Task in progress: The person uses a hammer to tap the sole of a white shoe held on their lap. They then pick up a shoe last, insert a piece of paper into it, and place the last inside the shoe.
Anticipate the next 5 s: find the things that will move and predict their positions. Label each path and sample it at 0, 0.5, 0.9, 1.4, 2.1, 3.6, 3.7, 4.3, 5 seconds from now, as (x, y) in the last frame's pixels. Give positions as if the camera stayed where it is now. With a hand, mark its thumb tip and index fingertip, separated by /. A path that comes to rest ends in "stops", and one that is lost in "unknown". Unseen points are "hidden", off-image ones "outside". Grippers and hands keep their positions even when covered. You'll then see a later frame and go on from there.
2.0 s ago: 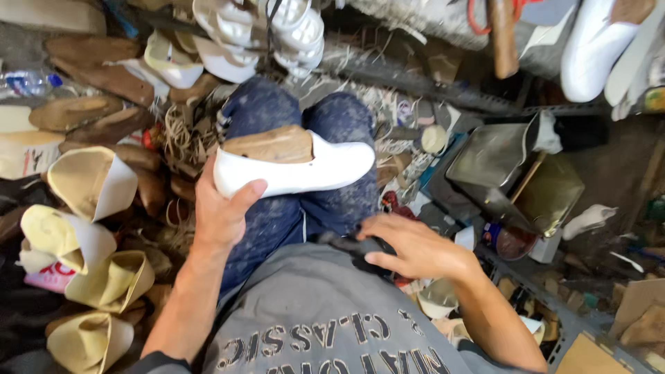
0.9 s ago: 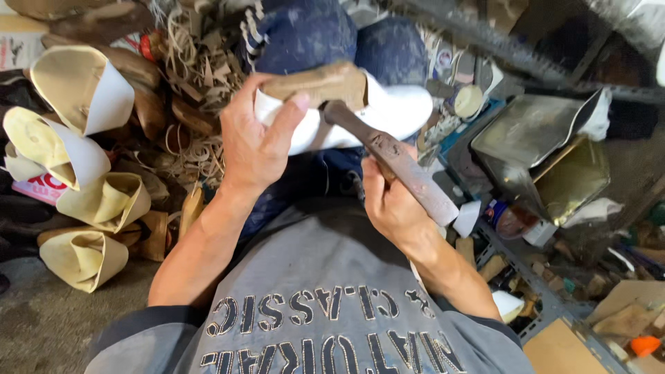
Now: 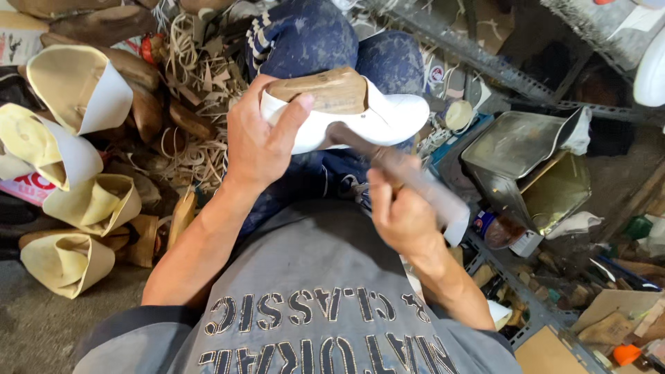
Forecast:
white shoe on wooden last: (343, 111) (345, 110) (345, 112) (338, 104) (327, 107) (336, 103) (336, 102) (329, 115) (326, 115)
wooden-handled cobbler's hammer: (397, 171) (409, 169) (441, 152) (375, 163) (347, 168) (382, 150) (362, 154) (424, 141) (412, 155)
left hand: (312, 103)/(297, 102) (320, 105)/(301, 102) (298, 93)/(300, 106) (276, 74)/(288, 103) (262, 72)/(285, 106) (302, 90)/(291, 86) (299, 91)/(289, 90) (287, 103)/(285, 101) (244, 99)/(282, 88)
right hand: (401, 192)/(400, 165) (384, 178)/(388, 172) (419, 163)/(413, 166) (365, 166)/(372, 139) (344, 169)/(355, 123) (375, 146)/(361, 118) (358, 158)/(358, 156) (412, 151)/(422, 129) (389, 154)/(382, 139)

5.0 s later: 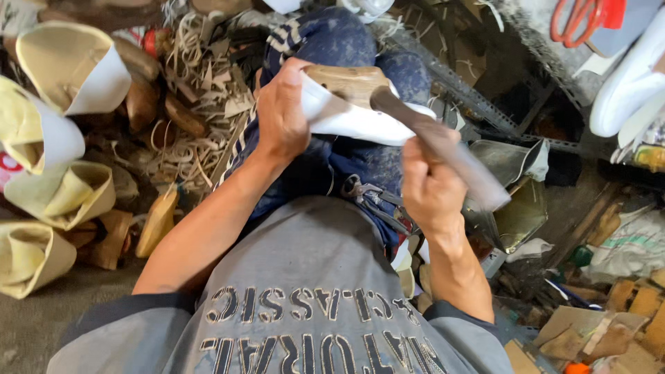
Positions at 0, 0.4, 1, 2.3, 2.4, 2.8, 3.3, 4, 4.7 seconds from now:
white shoe on wooden last: (359, 106) (351, 101) (352, 99) (337, 131) (339, 141) (352, 219) (346, 226) (329, 203) (353, 148)
wooden-handled cobbler's hammer: (436, 143) (408, 127) (377, 136) (612, 86) stops
metal pincers: (374, 199) (374, 199) (374, 199) (397, 214) (419, 221) (404, 266) (394, 267) (381, 234) (371, 210)
left hand: (292, 80)/(317, 80) (285, 77)/(313, 79) (275, 67)/(318, 82) (306, 110)/(341, 97) (307, 126)/(342, 120) (371, 204)/(369, 179) (365, 208)/(362, 192) (333, 148)/(363, 177) (359, 181)/(371, 137)
right hand: (412, 145)/(404, 132) (394, 144)/(394, 159) (364, 139)/(366, 124) (402, 230)/(399, 226) (414, 243)/(413, 240) (423, 294)/(415, 291) (421, 290)/(415, 286) (618, 42)/(603, 54) (426, 212)/(417, 200)

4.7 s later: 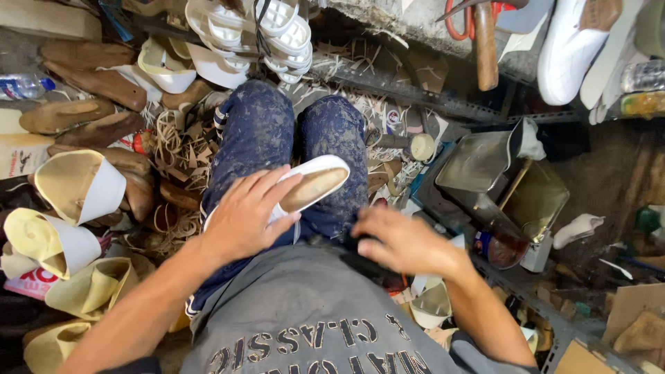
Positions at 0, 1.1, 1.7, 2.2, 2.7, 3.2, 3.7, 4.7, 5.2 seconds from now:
white shoe on wooden last: (286, 194) (297, 171) stops
wooden-handled cobbler's hammer: (484, 36) (396, 202) (374, 206) (410, 182) (375, 212) (359, 211) (377, 213) (367, 202) (404, 182)
left hand: (299, 223)/(301, 179) (292, 150)/(291, 154) (290, 154)/(286, 165) (286, 154)/(279, 163) (288, 155)/(286, 159) stops
right hand: (376, 234)/(368, 224) (368, 198)/(370, 206) (348, 204)/(350, 209) (376, 200)/(383, 165) (352, 220)/(359, 211) (340, 214)/(352, 195) (348, 217)/(361, 201) (341, 212)/(349, 195) (382, 200)/(388, 181)

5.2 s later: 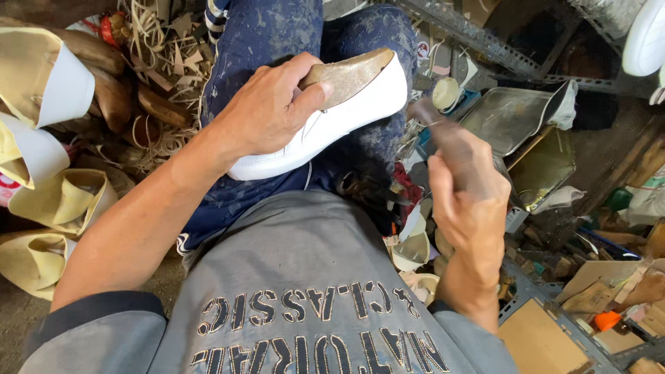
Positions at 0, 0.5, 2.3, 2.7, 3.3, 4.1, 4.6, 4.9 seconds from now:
white shoe on wooden last: (324, 114) (322, 115) (321, 94) (318, 90) (329, 67) (324, 61) stops
wooden-handled cobbler's hammer: (457, 151) (435, 157) (516, 141) (450, 128) (502, 117) (485, 82) (461, 88) (458, 84)
left hand: (325, 92)/(317, 95) (319, 90)/(314, 97) (354, 132)/(355, 83) (351, 122)/(358, 86) (351, 59)/(341, 45) (346, 20)/(323, 36) (348, 21)/(326, 38) (350, 17)/(327, 41)
right hand: (430, 169)/(442, 147) (399, 154)/(404, 134) (500, 149)/(483, 174) (436, 155)/(438, 128) (472, 133)/(465, 126) (437, 106)/(422, 127) (430, 100)/(436, 135) (427, 99)/(415, 94)

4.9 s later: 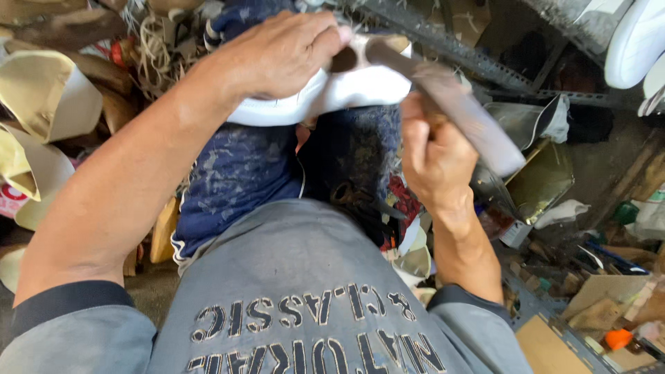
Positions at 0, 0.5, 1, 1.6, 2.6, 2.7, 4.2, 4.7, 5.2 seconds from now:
white shoe on wooden last: (320, 81) (319, 82) (316, 94) (333, 234) (327, 228) (333, 181) (328, 85) stops
wooden-handled cobbler's hammer: (442, 96) (397, 112) (472, 166) (402, 166) (402, 166) (365, 200) (436, 149) (354, 204) (354, 204)
left hand: (342, 39)/(322, 61) (337, 39)/(319, 57) (300, 54)/(295, 80) (311, 207)/(316, 212) (312, 196)/(317, 204) (324, 157)/(325, 159) (352, 47)/(321, 64) (358, 49)/(335, 72) (362, 57)/(345, 71)
right hand: (412, 110)/(403, 106) (379, 122)/(388, 131) (439, 174)/(428, 175) (409, 236)/(417, 176) (414, 224)/(404, 178) (354, 209)/(372, 193) (412, 164)/(406, 149) (385, 178)/(392, 162) (339, 156)/(328, 106)

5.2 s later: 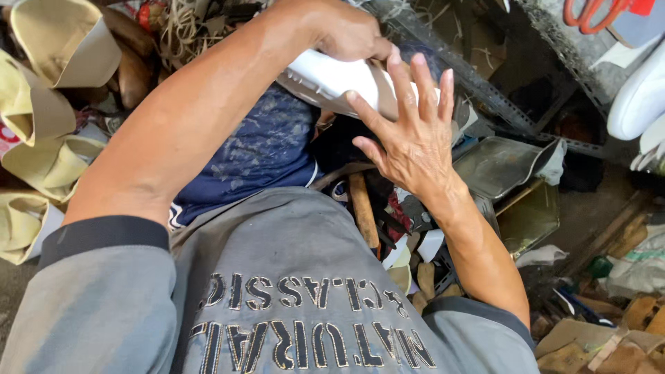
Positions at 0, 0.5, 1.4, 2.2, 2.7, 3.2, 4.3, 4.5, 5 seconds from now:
white shoe on wooden last: (355, 83) (361, 91) (369, 93) (358, 106) (357, 101) (352, 98) (355, 102) (356, 102) (358, 106)
wooden-handled cobbler's hammer: (359, 197) (359, 197) (360, 183) (406, 156) (427, 141) (418, 145) (485, 169) (477, 160) (438, 157)
left hand: (393, 58)/(372, 70) (398, 57)/(358, 71) (401, 62)/(359, 68) (387, 73)/(359, 88) (389, 70)/(354, 83) (385, 66)/(349, 79) (385, 68)/(350, 79) (386, 69)/(353, 81) (389, 72)/(361, 84)
right hand: (355, 147)/(354, 96) (363, 155)/(365, 112) (341, 201)/(366, 195) (394, 169)/(397, 158) (412, 153)/(419, 133) (407, 154)/(411, 145) (459, 171)/(458, 166) (456, 166)/(452, 166) (414, 158)/(417, 142)

